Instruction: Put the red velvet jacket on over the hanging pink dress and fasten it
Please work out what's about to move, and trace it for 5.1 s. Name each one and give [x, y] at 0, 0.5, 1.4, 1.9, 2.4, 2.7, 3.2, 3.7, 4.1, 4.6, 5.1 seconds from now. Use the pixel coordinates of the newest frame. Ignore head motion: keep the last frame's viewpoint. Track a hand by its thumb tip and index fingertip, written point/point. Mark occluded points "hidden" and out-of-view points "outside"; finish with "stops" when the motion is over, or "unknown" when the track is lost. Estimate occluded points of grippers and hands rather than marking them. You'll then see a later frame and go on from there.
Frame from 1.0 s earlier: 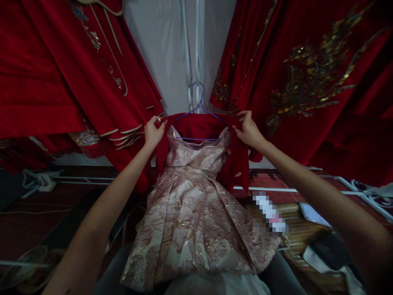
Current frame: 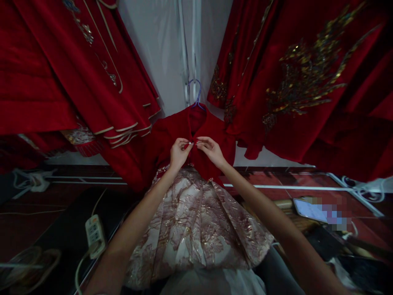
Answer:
left hand: [192, 144]/[189, 142] [196, 147]/[197, 144] [197, 145]/[198, 146] [197, 152]/[196, 146] [197, 152]/[201, 147] [205, 160]/[204, 157] [193, 152]/[192, 154] [184, 144]/[183, 144] [178, 151]/[177, 148] [182, 149]/[179, 146] [181, 150]/[180, 147]
right hand: [198, 146]/[199, 139] [200, 143]/[198, 138] [199, 143]/[198, 137] [200, 147]/[203, 138] [211, 159]/[208, 156] [209, 157]/[207, 148] [193, 162]/[197, 154] [194, 160]/[199, 156] [192, 155]/[195, 152] [185, 145]/[186, 144] [186, 146]/[184, 146]

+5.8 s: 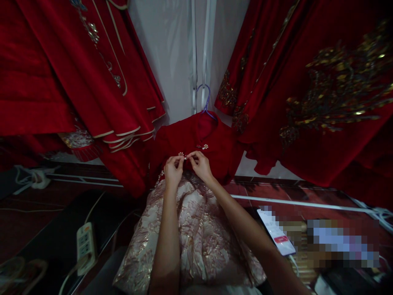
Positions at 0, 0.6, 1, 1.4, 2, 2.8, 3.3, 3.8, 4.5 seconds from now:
left hand: [182, 159]/[183, 158] [179, 167]/[178, 165] [170, 164]/[166, 164] [172, 164]/[172, 161] [181, 170]/[177, 165] [189, 181]/[189, 177] [185, 182]/[182, 173] [186, 182]/[186, 178] [185, 180]/[184, 176]
right hand: [192, 158]/[188, 157] [200, 178]/[200, 171] [197, 184]/[196, 182] [197, 181]/[195, 180] [197, 186]/[198, 181] [205, 172]/[210, 171] [190, 181]/[191, 177] [190, 179]/[191, 177] [194, 177]/[194, 174]

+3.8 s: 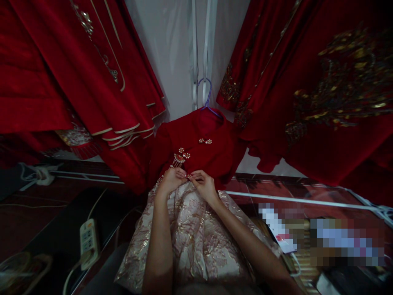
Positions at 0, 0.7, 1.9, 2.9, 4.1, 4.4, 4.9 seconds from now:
left hand: [187, 179]/[186, 176] [185, 178]/[185, 174] [191, 177]/[187, 176] [190, 175]/[187, 176] [184, 154]/[185, 153] [186, 155]/[186, 153] [203, 152]/[200, 148]
right hand: [191, 177]/[192, 175] [195, 175]/[195, 172] [192, 178]/[192, 175] [192, 177]/[191, 176] [203, 182]/[199, 180] [201, 184]/[198, 181] [203, 186]/[199, 183]

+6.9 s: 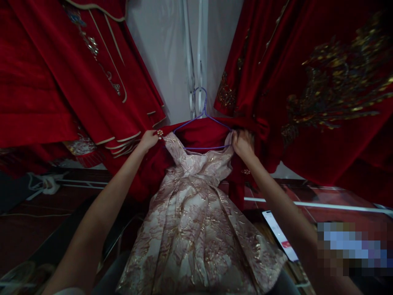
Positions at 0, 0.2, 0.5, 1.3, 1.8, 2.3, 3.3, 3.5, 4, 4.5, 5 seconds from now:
red velvet jacket: [200, 134] [201, 141] [170, 163] stops
pink brocade dress: [196, 213] [196, 213] [198, 214] [195, 223] [198, 225] [195, 226] [197, 224] [197, 223] [197, 218] stops
right hand: [236, 132]/[237, 133] [239, 129]/[239, 137] [241, 130]/[237, 143] [242, 156]/[244, 158] [234, 144]/[233, 145] [258, 147]/[256, 146] [253, 142]/[252, 142] [249, 132]/[247, 133] [236, 128]/[237, 131] stops

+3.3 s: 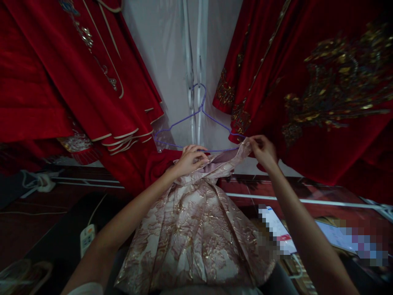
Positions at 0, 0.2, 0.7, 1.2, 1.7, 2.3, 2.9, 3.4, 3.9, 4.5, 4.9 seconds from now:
red velvet jacket: [168, 161] [168, 161] [168, 161] [168, 161] [168, 161] [154, 173] [152, 147] [175, 152] [173, 144] [179, 142] [193, 137]
pink brocade dress: [195, 220] [196, 219] [196, 214] [195, 213] [194, 211] [196, 211] [197, 212] [198, 212] [195, 214] stops
left hand: [208, 161]/[207, 160] [209, 158]/[209, 158] [165, 134]/[165, 136] [153, 142]/[154, 143] [157, 135]/[159, 135] [167, 150]/[164, 147] [157, 119]/[152, 123] [185, 125]/[184, 127] [174, 125]/[174, 128] [174, 125]/[173, 128] [176, 129]/[175, 128]
right hand: [251, 139]/[250, 139] [248, 129]/[246, 130] [235, 125]/[235, 128] [234, 125]/[235, 128] [234, 126]/[235, 129] [233, 126]/[235, 130] [236, 124]/[237, 128] [225, 122]/[231, 132] [198, 143]/[201, 141] [195, 135]/[202, 136] [211, 128]/[216, 121]

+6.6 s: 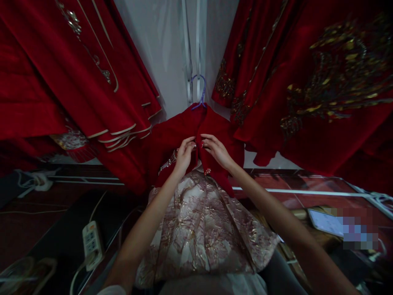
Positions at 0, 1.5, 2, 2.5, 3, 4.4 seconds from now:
left hand: [193, 144]/[195, 139] [197, 147]/[197, 143] [197, 147]/[198, 143] [195, 154]/[194, 148] [191, 161]/[189, 160] [177, 156]/[177, 153]
right hand: [206, 141]/[202, 136] [199, 145]/[198, 138] [198, 146]/[199, 138] [204, 160]/[208, 151] [205, 161]/[209, 154] [181, 152]/[183, 150]

